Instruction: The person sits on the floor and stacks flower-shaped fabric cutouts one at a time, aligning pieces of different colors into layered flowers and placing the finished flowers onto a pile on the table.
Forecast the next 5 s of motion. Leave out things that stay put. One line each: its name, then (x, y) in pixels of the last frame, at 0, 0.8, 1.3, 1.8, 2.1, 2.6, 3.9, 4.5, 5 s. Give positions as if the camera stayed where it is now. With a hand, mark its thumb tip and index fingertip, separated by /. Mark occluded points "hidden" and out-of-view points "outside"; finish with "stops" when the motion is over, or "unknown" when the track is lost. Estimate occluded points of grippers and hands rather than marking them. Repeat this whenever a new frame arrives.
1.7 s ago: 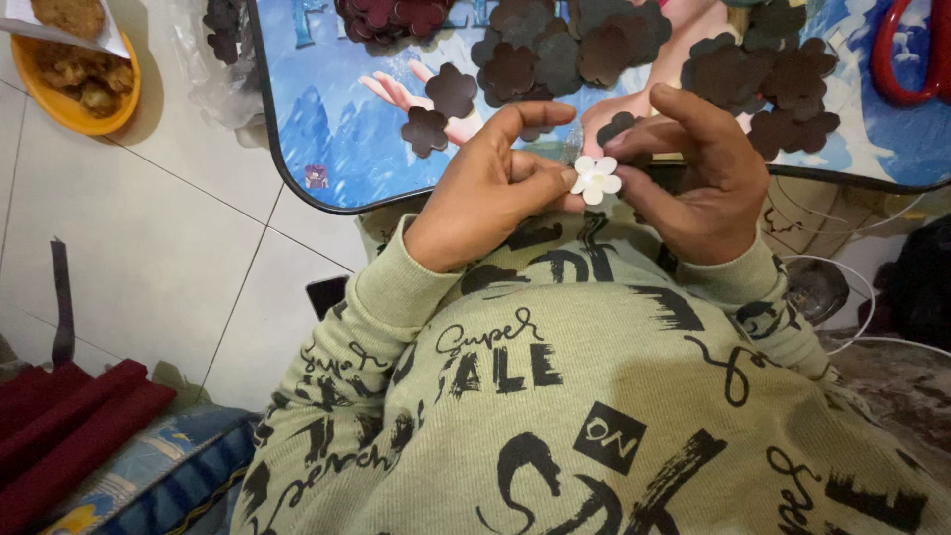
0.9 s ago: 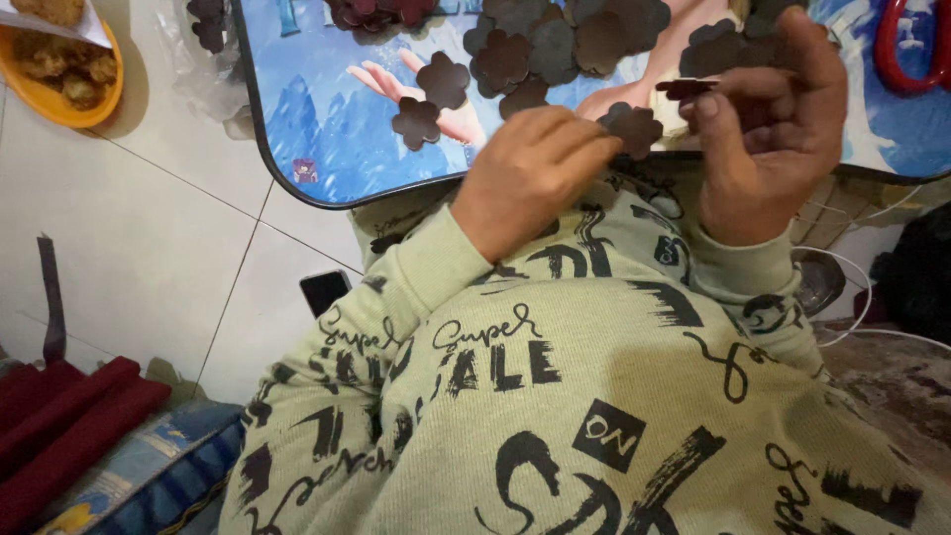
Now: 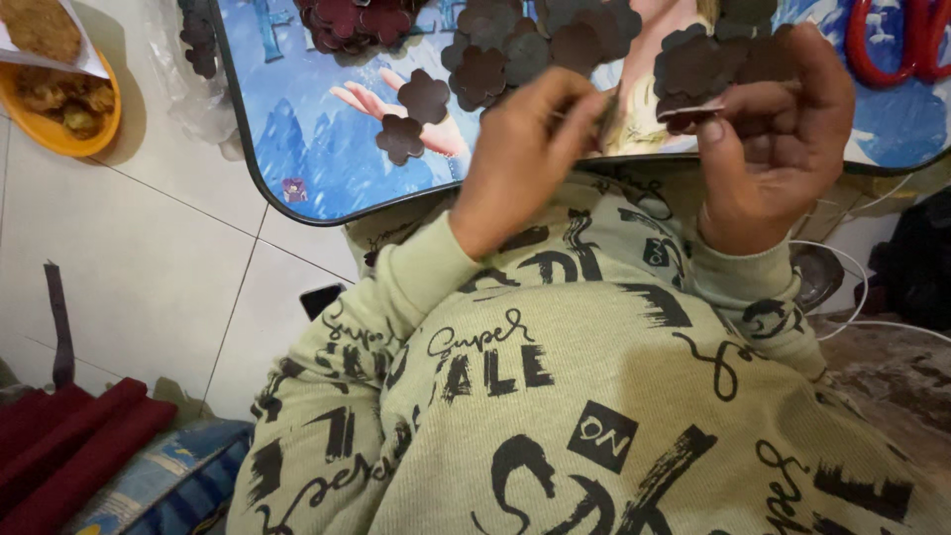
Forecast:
small maroon flower cutout with white back: (689, 114) (634, 176) (649, 175) (679, 172) (745, 153) (867, 79) (559, 139) (606, 97) (593, 107)
dark brown flower cutout: (503, 115) (503, 115) (503, 115) (503, 115) (503, 115) (503, 115) hidden (494, 129) (528, 126)
left hand: (594, 110)/(585, 112) (572, 96)/(575, 105) (653, 111)/(628, 105) (664, 101)/(639, 93) (650, 87)/(647, 51) (508, 167)/(500, 135) (528, 156)/(513, 124) (502, 118)/(504, 97) (530, 113)/(544, 88)
right hand: (713, 127)/(795, 63) (657, 173)/(735, 86) (672, 173)/(758, 81) (705, 165)/(813, 79) (770, 160)/(923, 91) (883, 102)/(878, 99) (592, 123)/(644, 22) (630, 87)/outside (618, 95)/outside

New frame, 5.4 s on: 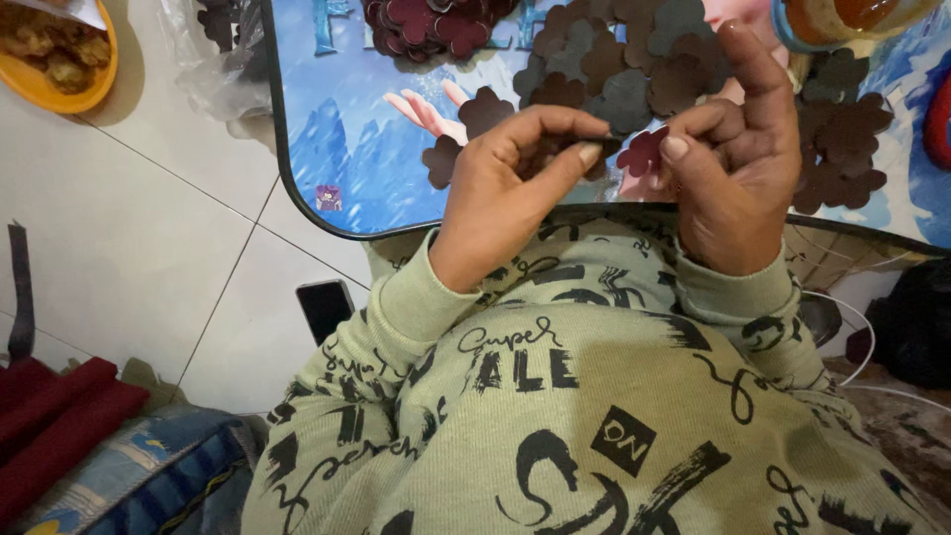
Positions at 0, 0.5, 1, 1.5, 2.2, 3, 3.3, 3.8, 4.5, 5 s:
small maroon flower cutout with white back: (643, 153) (620, 169) (608, 170) stops
left hand: (589, 152)/(602, 127) (581, 159)/(606, 103) (572, 169)/(583, 84) (560, 164)/(574, 80) (590, 170)/(573, 82) (587, 162)/(565, 74) (589, 163)/(567, 74) stops
right hand: (676, 138)/(731, 41) (652, 153)/(728, 36) (639, 156)/(707, 50) (636, 154)/(704, 47) (633, 156)/(711, 51) (657, 156)/(727, 56) (627, 163)/(707, 55) (640, 158)/(704, 54) (631, 157)/(698, 56) (632, 155)/(705, 52)

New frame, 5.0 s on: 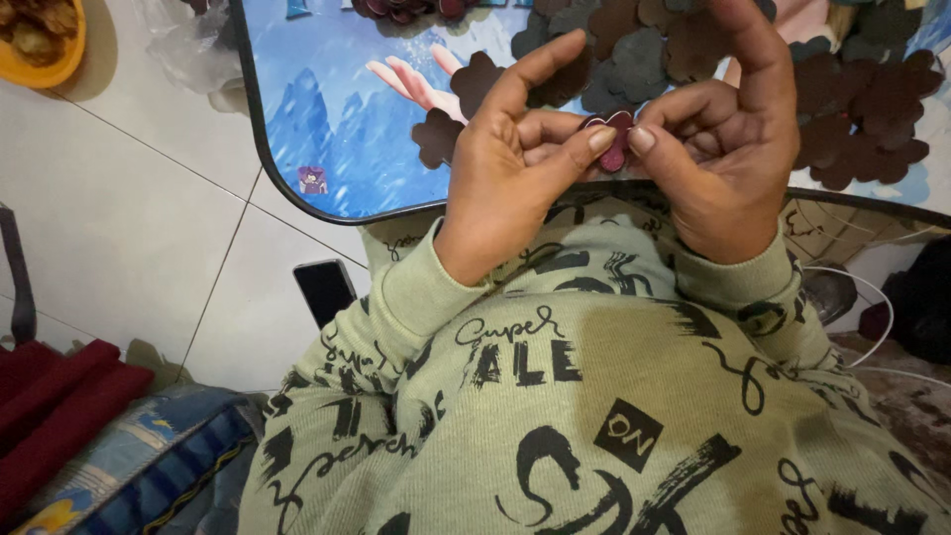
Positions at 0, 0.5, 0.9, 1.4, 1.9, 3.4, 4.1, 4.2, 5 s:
small maroon flower cutout with white back: (611, 140) (605, 133) (467, 24) hidden hidden hidden hidden hidden hidden
dark brown flower cutout: (608, 132) (604, 127) (465, 18) hidden hidden hidden hidden hidden hidden
small maroon flower cutout with white back: hidden hidden hidden hidden hidden (682, 81) (678, 106) (676, 104) (659, 185)
left hand: (602, 138)/(576, 41) (611, 152)/(584, 53) (472, 45)/outside outside outside (655, 86)/outside (657, 99)/outside (656, 98)/outside (637, 167)/(631, 125)
right hand: (644, 126)/(729, 5) (769, 110)/(758, 12) outside (910, 69)/outside (890, 19)/outside (771, 106)/(828, 72) (723, 137)/(706, 102) (718, 136)/(694, 96) (681, 188)/(784, 117)

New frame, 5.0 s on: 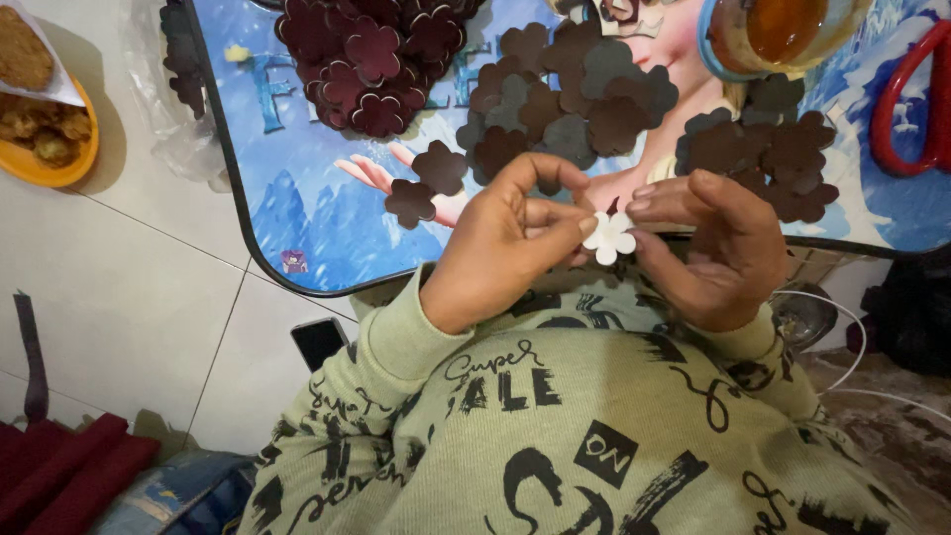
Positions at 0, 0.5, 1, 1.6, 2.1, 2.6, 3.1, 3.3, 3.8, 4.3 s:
small maroon flower cutout with white back: (609, 236) (631, 232) (634, 221) (618, 224) (612, 226) (634, 234) (631, 204) (624, 203) (594, 209) (587, 207)
dark brown flower cutout: hidden hidden hidden (618, 120) (622, 148) (566, 183) (576, 183) (582, 192) (589, 201) (583, 202)
left hand: (587, 223)/(579, 185) (582, 205)/(574, 186) (619, 166)/(612, 125) (603, 153)/(609, 131) (608, 167)/(609, 151) (545, 178)/(542, 172) (549, 185)/(557, 136) (549, 190)/(557, 126) (559, 199)/(562, 125) (556, 196)/(559, 124)
right hand: (633, 236)/(702, 175) (660, 233)/(730, 169) (664, 223)/(727, 158) (646, 228)/(706, 157) (635, 230)/(691, 152) (667, 243)/(739, 157) (666, 198)/(708, 122) (656, 191)/(698, 112) (626, 193)/(661, 96) (624, 197)/(658, 104)

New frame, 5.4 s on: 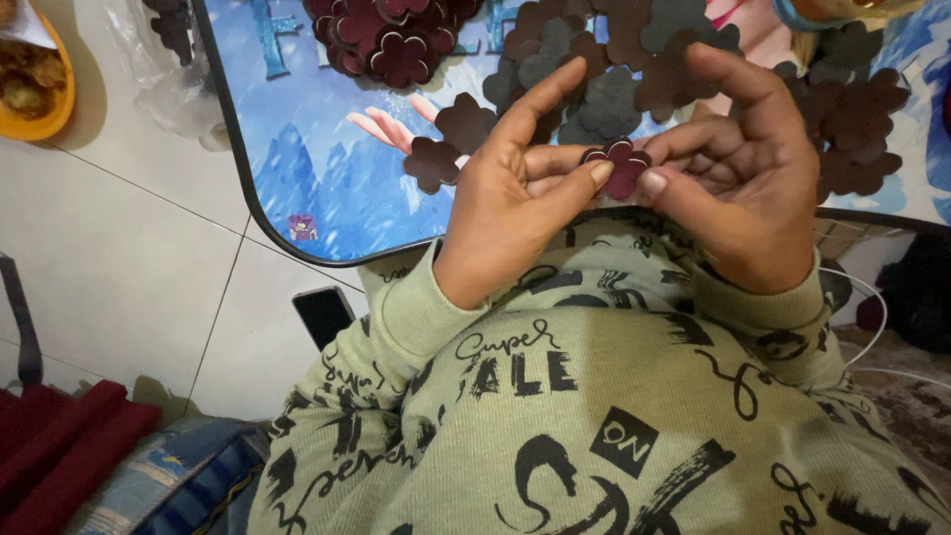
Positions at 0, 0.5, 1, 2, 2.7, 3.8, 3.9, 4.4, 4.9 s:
small maroon flower cutout with white back: (617, 169) (615, 172) (617, 173) (621, 163) (627, 154) (552, 54) outside hidden hidden
dark brown flower cutout: (615, 162) (614, 165) (615, 165) (620, 157) (625, 150) (551, 48) outside hidden hidden
left hand: (599, 172)/(571, 63) (612, 169)/(578, 61) (610, 172)/(577, 61) (607, 177)/(576, 59) (603, 163)/(544, 43) (527, 65)/outside outside outside outside
right hand: (653, 175)/(699, 58) (648, 174)/(696, 65) (649, 165)/(695, 62) (660, 150)/(722, 44) (654, 155)/(722, 45) (673, 150)/(733, 49) (670, 149)/(726, 55) (703, 161)/(752, 65) (808, 61)/(891, 6)

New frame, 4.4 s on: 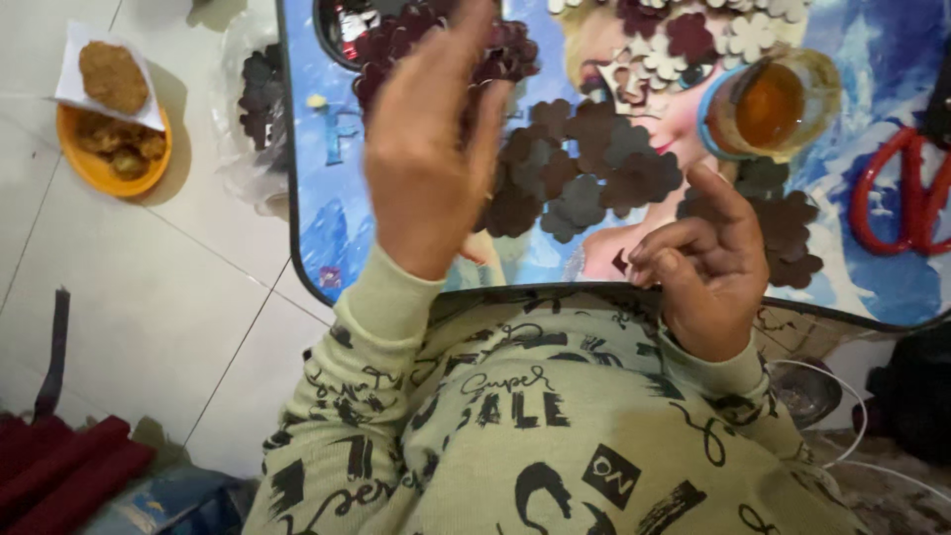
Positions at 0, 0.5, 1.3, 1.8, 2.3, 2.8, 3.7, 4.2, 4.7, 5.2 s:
small maroon flower cutout with white back: hidden hidden hidden (611, 197) (591, 226) (589, 234) (602, 307) (640, 286) (642, 257) (637, 261)
left hand: (502, 91)/(476, 32) (687, 64)/(689, 31) (667, 63)/(654, 56) (595, 177)/(594, 120) (580, 212)/(569, 149) (582, 216)/(569, 149) (606, 282)/(603, 255) (624, 225)/(625, 201) (588, 192)/(592, 172) (570, 237)/(559, 178)
right hand: (666, 252)/(701, 182) (741, 182)/(793, 148) (717, 171)/(768, 136) (688, 223)/(716, 197) (635, 252)/(603, 233) (633, 252)/(603, 231) (627, 309)/(674, 249) (659, 291)/(719, 232) (666, 261)/(727, 203) (665, 258)/(718, 196)

